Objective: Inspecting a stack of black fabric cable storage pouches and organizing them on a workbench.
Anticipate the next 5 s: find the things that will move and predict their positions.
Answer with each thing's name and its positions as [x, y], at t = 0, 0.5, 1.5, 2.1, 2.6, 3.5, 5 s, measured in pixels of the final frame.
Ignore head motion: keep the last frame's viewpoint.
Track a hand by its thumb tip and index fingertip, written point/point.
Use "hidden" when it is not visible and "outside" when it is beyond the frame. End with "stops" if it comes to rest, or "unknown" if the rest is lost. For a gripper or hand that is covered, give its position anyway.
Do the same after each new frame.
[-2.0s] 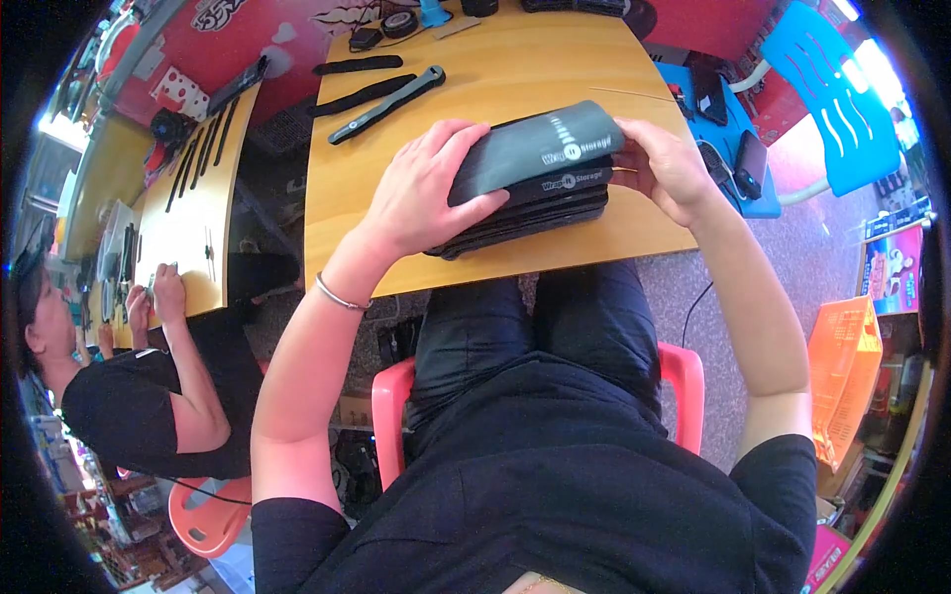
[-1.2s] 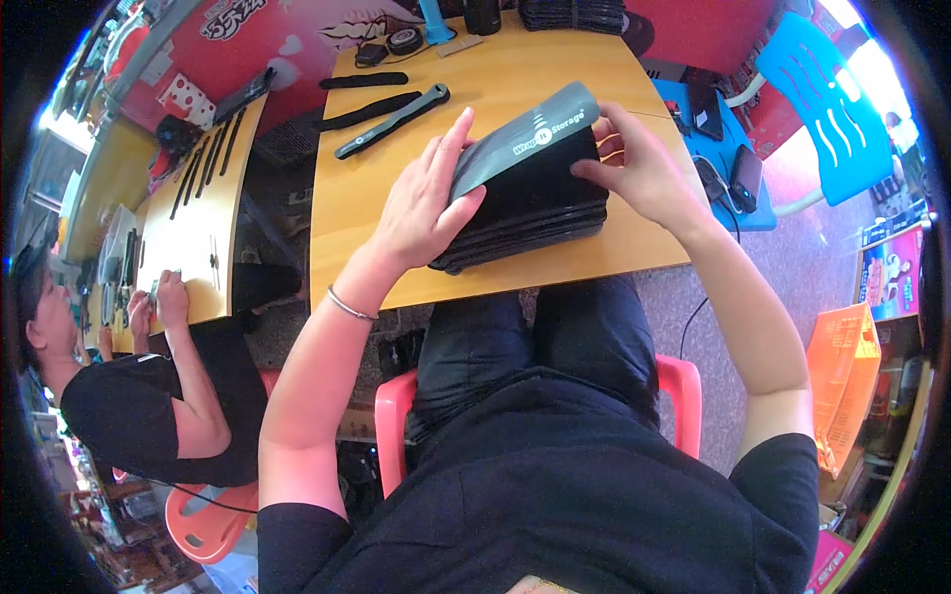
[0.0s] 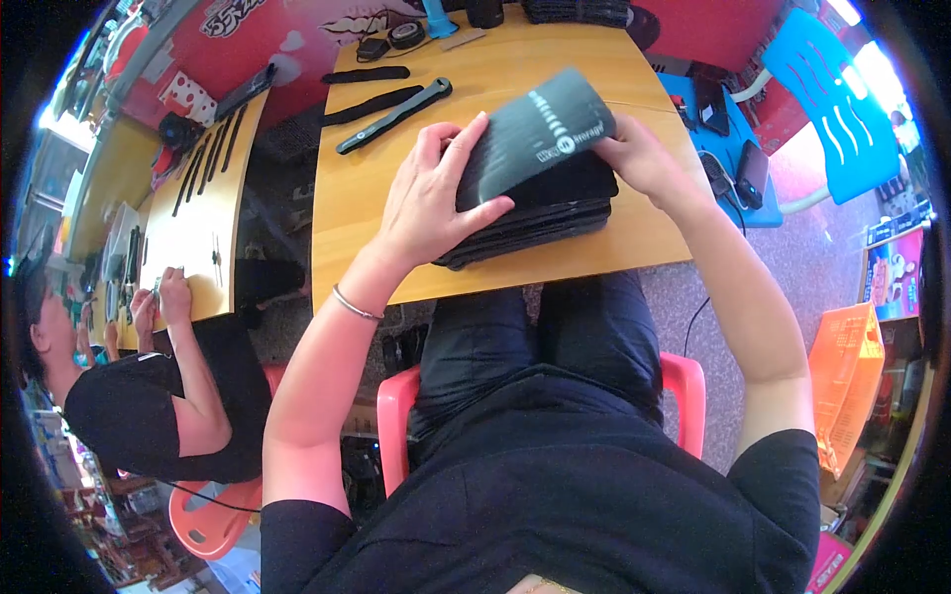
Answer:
stack of black fabric cable-strap sheets: [529, 175] [531, 186] [528, 197] [524, 191] [523, 189] [518, 193] [512, 194]
left hand: [509, 202]/[484, 112] [516, 226]/[509, 135] [512, 225]/[519, 140] [531, 244]/[520, 158] [514, 228]/[514, 149] [509, 218]/[506, 136] [512, 218]/[511, 140]
right hand: [580, 125]/[576, 130] [595, 136]/[582, 126] [603, 132]/[598, 122] [632, 182]/[628, 169] [617, 201]/[619, 187] [611, 218]/[609, 203] [625, 186]/[619, 171]

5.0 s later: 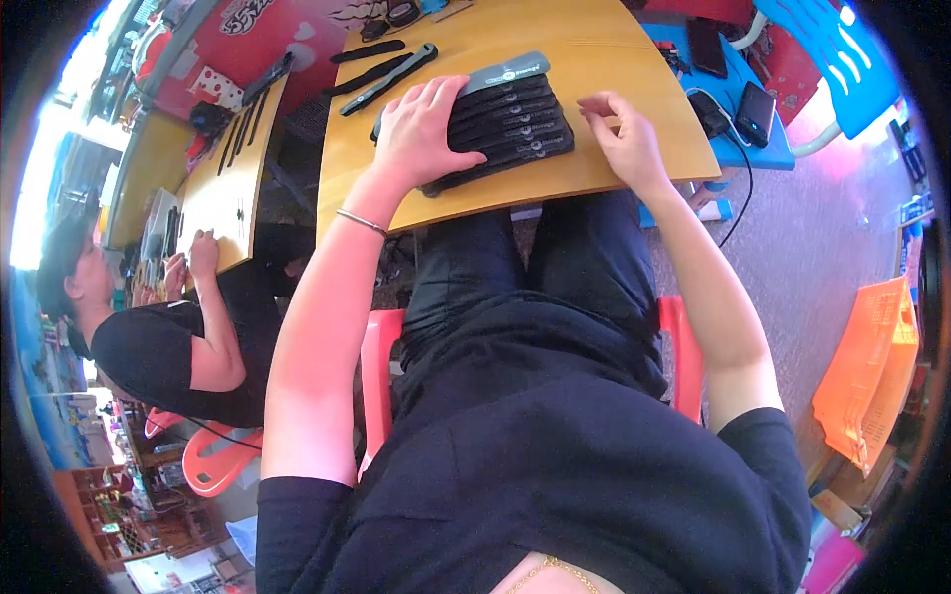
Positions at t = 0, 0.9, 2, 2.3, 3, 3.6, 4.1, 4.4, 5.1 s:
right hand: [593, 111]/[585, 97] [580, 102]/[557, 83] [579, 110]/[557, 93] [559, 102]/[558, 90] [564, 119]/[551, 110] [569, 125]/[549, 116] [564, 124]/[546, 117] [571, 121]/[552, 118] [563, 116]/[549, 113]

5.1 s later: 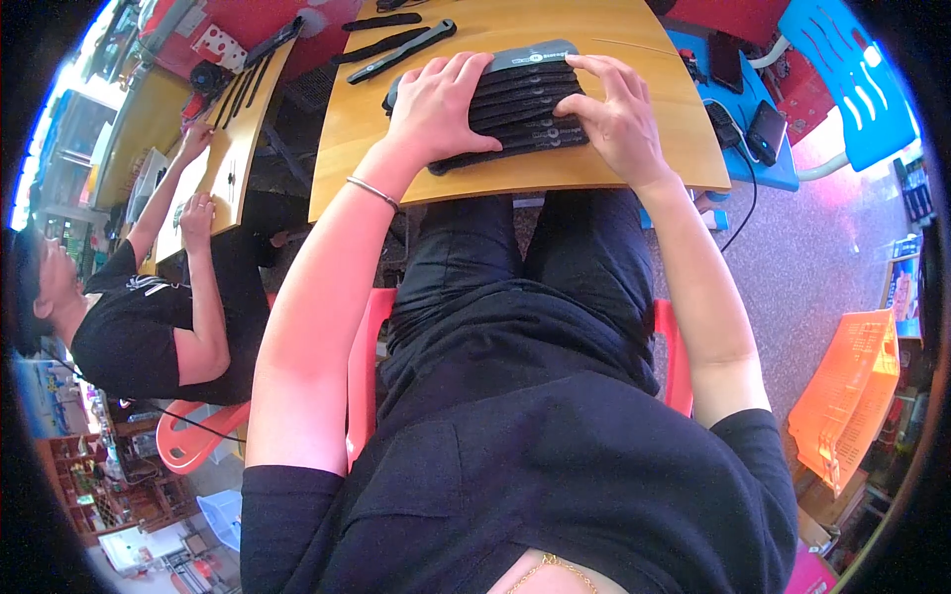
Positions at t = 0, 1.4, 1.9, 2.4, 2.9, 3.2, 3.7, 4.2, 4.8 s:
right hand: [585, 109]/[572, 104] [582, 144]/[573, 129] [581, 135]/[573, 120] [575, 124]/[573, 115] [570, 120]/[575, 111] [571, 120]/[576, 113] [573, 134]/[574, 113] [583, 124]/[591, 99] [608, 109]/[614, 85]

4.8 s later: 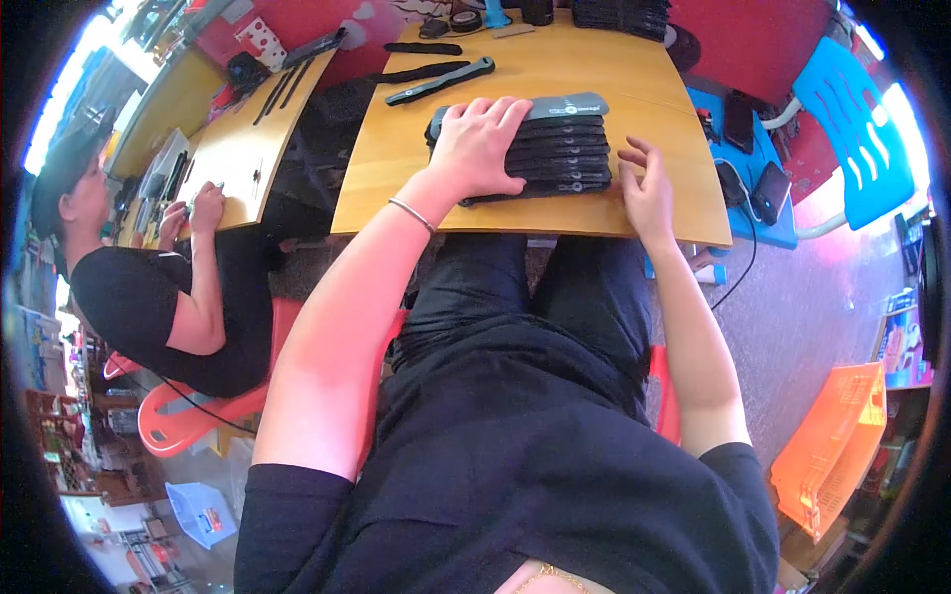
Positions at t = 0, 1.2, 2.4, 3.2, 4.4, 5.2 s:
stack of black fabric cable-strap sheets: [523, 148] [524, 146] [518, 148] [521, 149] [533, 154] [543, 51]
left hand: [522, 173]/[530, 100] [541, 183]/[533, 104] [428, 114]/[457, 118] [437, 113]/[461, 138] [469, 137]/[477, 127] [469, 65]/outside
right hand: [627, 161]/[635, 138] [633, 155]/[636, 143] [579, 99]/[603, 89] [596, 102]/[601, 132] [606, 138]/[601, 138] [634, 87]/[646, 14]

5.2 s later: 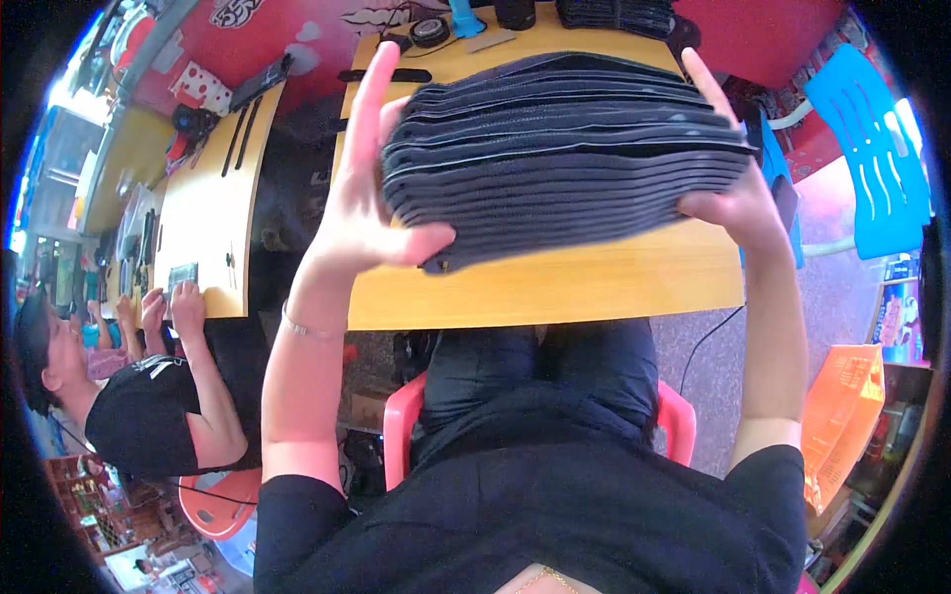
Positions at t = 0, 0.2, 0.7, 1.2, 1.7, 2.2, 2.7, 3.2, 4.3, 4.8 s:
stack of black fabric cable-strap sheets: [562, 160] [579, 114] [563, 130] [561, 131] [559, 107] [652, 58] [652, 66] [652, 69] [650, 55] [650, 55]
left hand: [466, 231]/[394, 49] [496, 179]/[449, 28] [512, 188]/[455, 79] [505, 183]/[464, 79] [513, 124]/[464, 46] [620, 12]/[609, 45] [614, 17]/[590, 33] [610, 11]/[589, 23] [501, 268]/[491, 235] [428, 182]/[416, 163]
right hand: [674, 200]/[689, 65] [652, 166]/[690, 50] [623, 181]/[649, 79] [633, 185]/[647, 68] [635, 106]/[632, 41] [716, 44]/[699, 57] [710, 43]/[700, 45] [709, 53]/[708, 50] [657, 243]/[659, 241] [664, 238]/[665, 238]

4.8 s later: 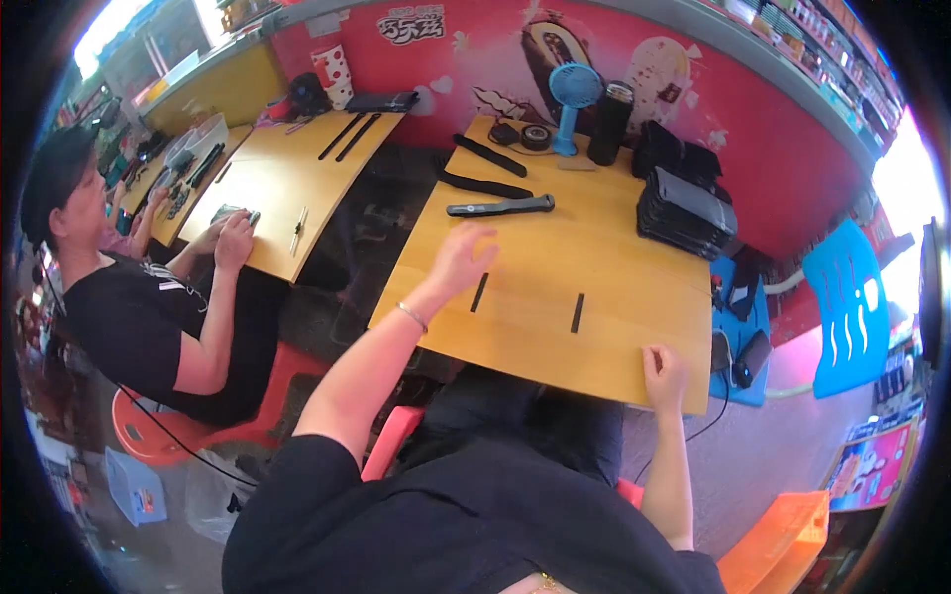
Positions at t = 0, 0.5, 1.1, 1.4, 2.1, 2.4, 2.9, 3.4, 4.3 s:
gray cable straps with white logo: [501, 206] [501, 206] [501, 206] [501, 206] [516, 213] [572, 282] [571, 306] [528, 255] [515, 255]
thin metal pick tool: [299, 229] [299, 229] [461, 280] [593, 322] [630, 349] [637, 316] [640, 313] [620, 312] [576, 311]
left hand: [501, 250]/[497, 232] [398, 183]/[393, 172] [358, 216]/[356, 219] [581, 322]/[579, 310] [497, 239]/[496, 222] [537, 303]/[544, 284] [543, 325]/[538, 278] [564, 285]/[572, 267] [532, 270]/[546, 272]
right hand: [653, 349]/[653, 350] [661, 358]/[655, 354] [653, 355]/[651, 347] [590, 324]/[593, 290] [637, 330]/[614, 327] [634, 301]/[627, 283] [641, 287]/[626, 287] [590, 302]/[585, 287] [584, 323]/[580, 289]

